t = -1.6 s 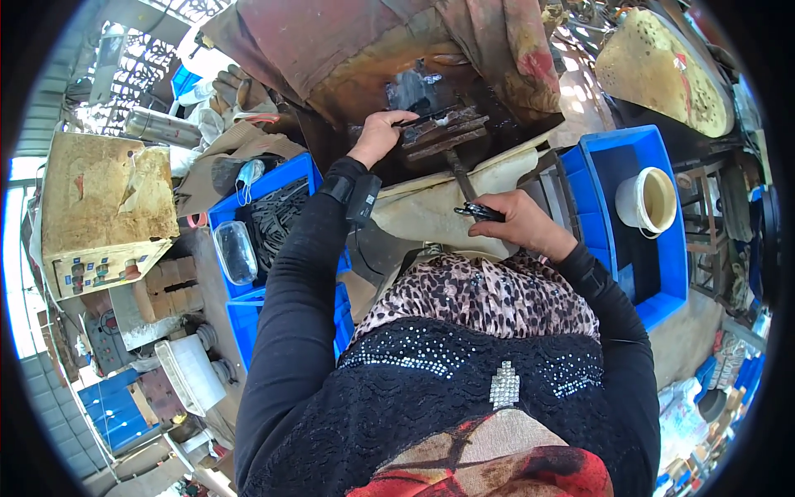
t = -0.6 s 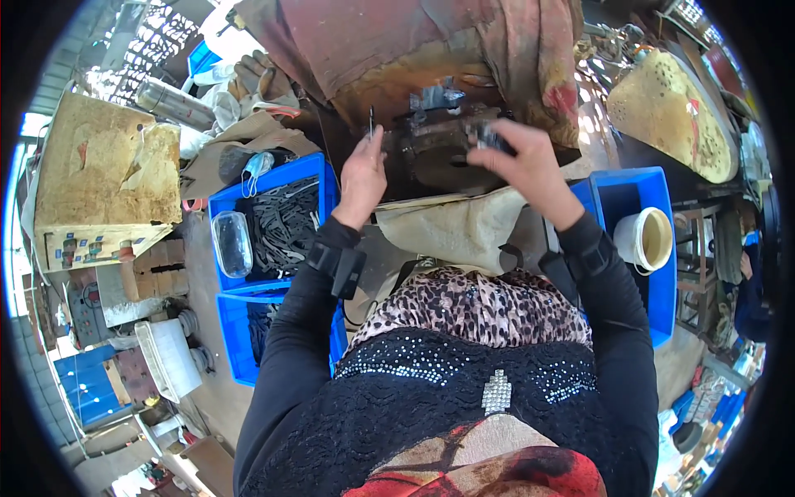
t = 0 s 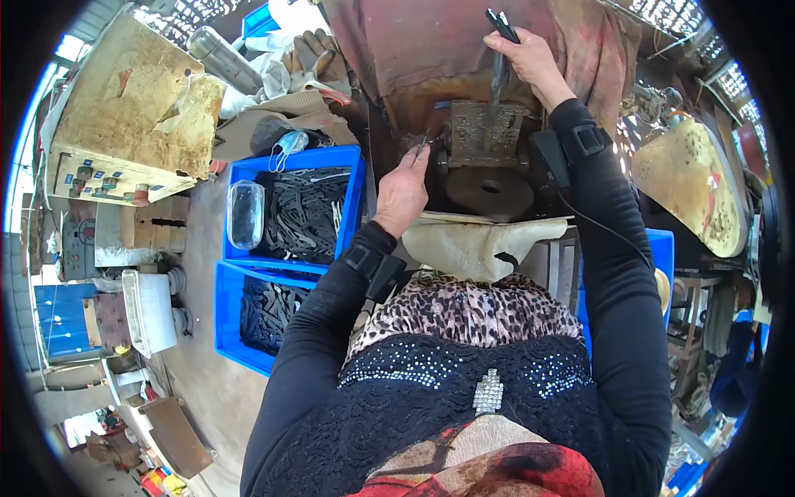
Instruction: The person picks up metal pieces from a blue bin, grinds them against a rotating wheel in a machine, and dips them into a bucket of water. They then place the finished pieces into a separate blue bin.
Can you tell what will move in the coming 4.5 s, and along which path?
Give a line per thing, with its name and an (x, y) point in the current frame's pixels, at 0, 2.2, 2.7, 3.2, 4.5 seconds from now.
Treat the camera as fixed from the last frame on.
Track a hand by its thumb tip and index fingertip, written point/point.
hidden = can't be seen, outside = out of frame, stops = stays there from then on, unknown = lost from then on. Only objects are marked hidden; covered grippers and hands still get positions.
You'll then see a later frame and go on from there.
bundle of dark metal strips: (503, 27) (502, 176) (501, 176) hidden (500, 177)
flat dark metal strip: (424, 142) (408, 150) stops
right hand: (487, 40)/(492, 43) (492, 179)/(494, 175) (493, 180)/(495, 177) unknown

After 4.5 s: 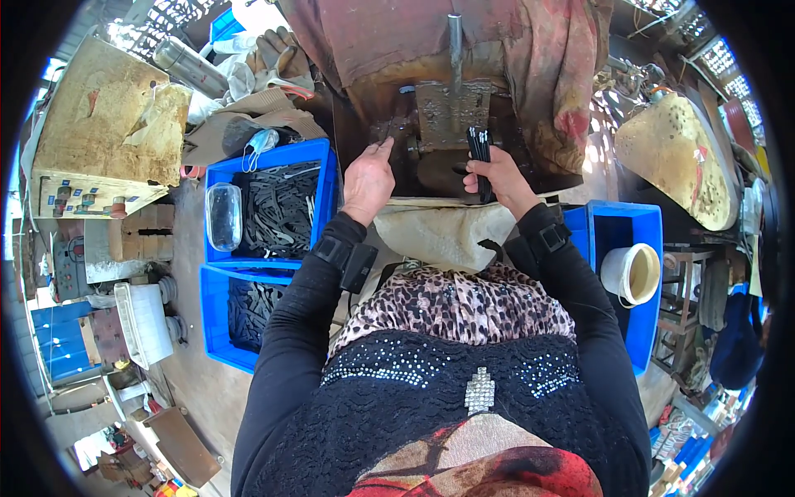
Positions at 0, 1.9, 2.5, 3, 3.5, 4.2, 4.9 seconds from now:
bundle of dark metal strips: (479, 160) (483, 59) (459, 12) (466, 15) (466, 16) (459, 13) (463, 10)
left hand: (384, 161)/(390, 141) (386, 161)/(389, 141) (390, 165)/(392, 146) (394, 171)/(398, 152) (392, 177)/(395, 159) (389, 170)/(391, 153) (391, 157)/(394, 144)
right hand: (469, 163)/(472, 161) (472, 74)/(483, 70) (447, 21)/(461, 16) (453, 25)/(468, 22) (452, 28)/(466, 23) (448, 26)/(462, 21) (451, 22)/(470, 20)

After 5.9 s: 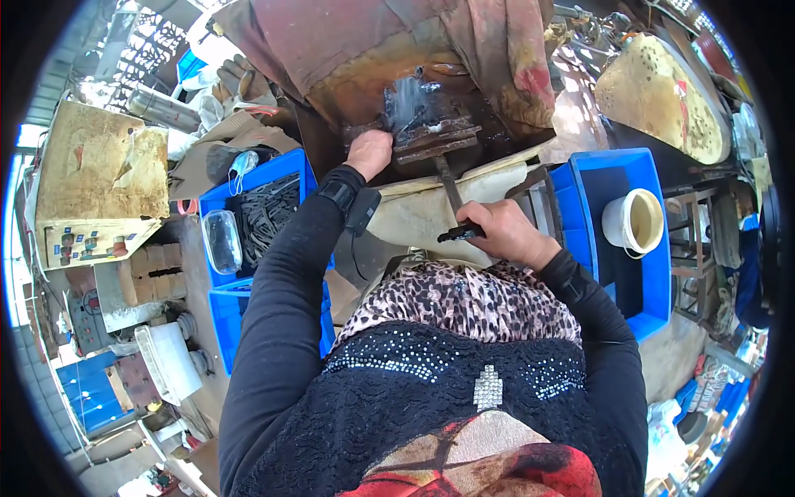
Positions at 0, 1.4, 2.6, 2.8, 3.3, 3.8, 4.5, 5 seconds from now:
bundle of dark metal strips: (463, 231) (458, 144) (458, 156) (462, 149) (477, 223) (474, 233) (459, 28) outside
hinged metal clamp plate with lever handle: (436, 143) (438, 158) (438, 158) (438, 158) (443, 148) (444, 147) (417, 113) (436, 97)
flat dark metal strip: (388, 125) (437, 131) hidden hidden hidden hidden hidden hidden
flat dark metal strip: hidden hidden (440, 127) (392, 108) (423, 127) (426, 129) hidden hidden
left hand: (387, 146)/(383, 148) (430, 130)/(428, 129) (434, 134)/(440, 122) (401, 119)/(404, 98) (405, 133)/(424, 121) (403, 135)/(428, 125) (256, 176)/(254, 159) (292, 234)/(296, 224)
right hand: (468, 238)/(465, 219) (455, 142)/(442, 134) (454, 153)/(438, 149) (462, 171)/(455, 166) (475, 247)/(474, 225) (475, 245)/(471, 227) (447, 50)/(444, 35) outside

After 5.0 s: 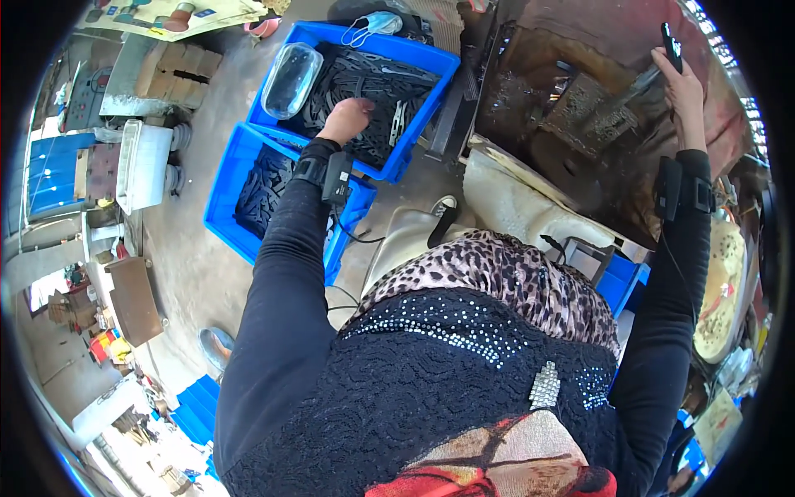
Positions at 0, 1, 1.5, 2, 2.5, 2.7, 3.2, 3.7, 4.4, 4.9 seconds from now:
bundle of dark metal strips: (672, 50) (593, 177) (595, 175) (588, 159) (593, 166) (599, 172) (593, 164) (581, 165) (585, 147) (591, 157)
curved grey metal strip: hidden hidden hidden (462, 105) (547, 150) (553, 150) (568, 154) (527, 115) (542, 94) (564, 110)
left hand: (366, 112)/(375, 107) (383, 123)/(378, 125) (375, 121)/(371, 118) (448, 108)/(458, 98) (537, 136)/(545, 120) (525, 125)/(526, 112) (564, 142)/(564, 161) (534, 117)/(542, 126) (550, 110)/(560, 112) (556, 123)/(566, 119)
right hand: (656, 53)/(656, 48) (590, 174)/(585, 162) (593, 175)/(589, 161) (587, 158)/(578, 146) (587, 159)/(586, 163) (592, 161)/(591, 165) (584, 153)/(584, 152) (570, 165)/(567, 154) (579, 149)/(576, 132) (579, 158)/(577, 147)

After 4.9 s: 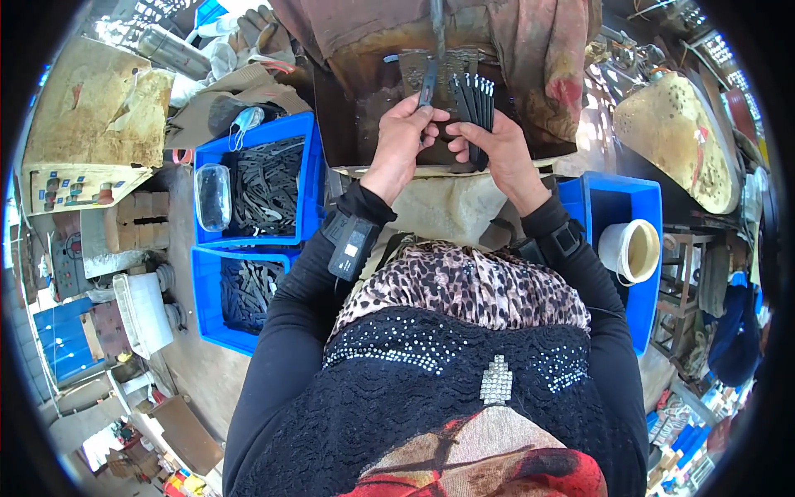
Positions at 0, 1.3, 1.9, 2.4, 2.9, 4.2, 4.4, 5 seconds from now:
bundle of dark metal strips: (476, 116) (531, 133) (499, 113) (496, 128) (483, 136) outside outside outside
hinged metal clamp plate with lever handle: (440, 75) (440, 75) (440, 75) (440, 75) (440, 75) (470, 86) (475, 80) (475, 90)
curved grey metal strip: (427, 89) (461, 108) (470, 137) (477, 156) (465, 144) (415, 125) (416, 110) (415, 120)
left hand: (427, 107)/(435, 96) (463, 96)/(469, 100) (475, 127)/(483, 126) (475, 131)/(479, 127) (467, 130)/(473, 123) (402, 156)/(414, 139) (407, 153)/(418, 136) (405, 158)/(416, 143)
right hand: (464, 125)/(459, 116) (516, 145)/(511, 157) (485, 126)/(473, 132) (492, 131)/(476, 137) (483, 132)/(463, 128) outside outside outside

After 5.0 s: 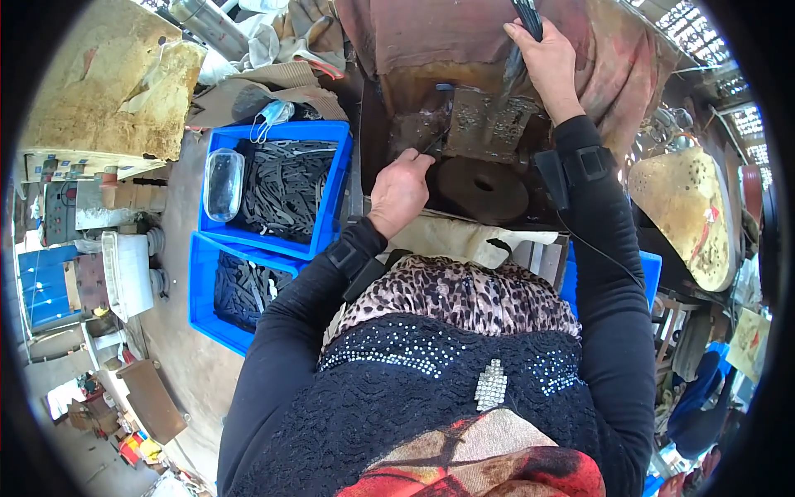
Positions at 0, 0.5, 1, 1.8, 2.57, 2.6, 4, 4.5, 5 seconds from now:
bundle of dark metal strips: (528, 17) (509, 4) (524, 49) (477, 222) (527, 167) (526, 172) (482, 246) (542, 65) (549, 22)
hinged metal clamp plate with lever handle: (489, 125) (480, 113) (473, 120) (470, 153) (475, 156) (475, 156) (475, 159) (491, 122) (499, 114)
curved grey metal strip: (434, 143) (424, 135) (412, 114) (424, 123) (464, 103) (457, 100) (430, 132) hidden hidden
left hand: (419, 174)/(430, 163) (414, 158)/(423, 151) (403, 139)/(414, 128) (419, 135)/(414, 136) (454, 139)/(465, 115) (445, 129)/(454, 104) (410, 133)/(428, 118) (424, 157)/(430, 146) (443, 167)/(446, 159)
right hand: (509, 26)/(518, 26) (493, 15)/(501, 16) (505, 63)/(512, 64) (469, 237)/(475, 226) (520, 162)/(516, 160) (522, 166)/(517, 164) (472, 256)/(478, 236) (521, 77)/(528, 72) (530, 27)/(537, 34)

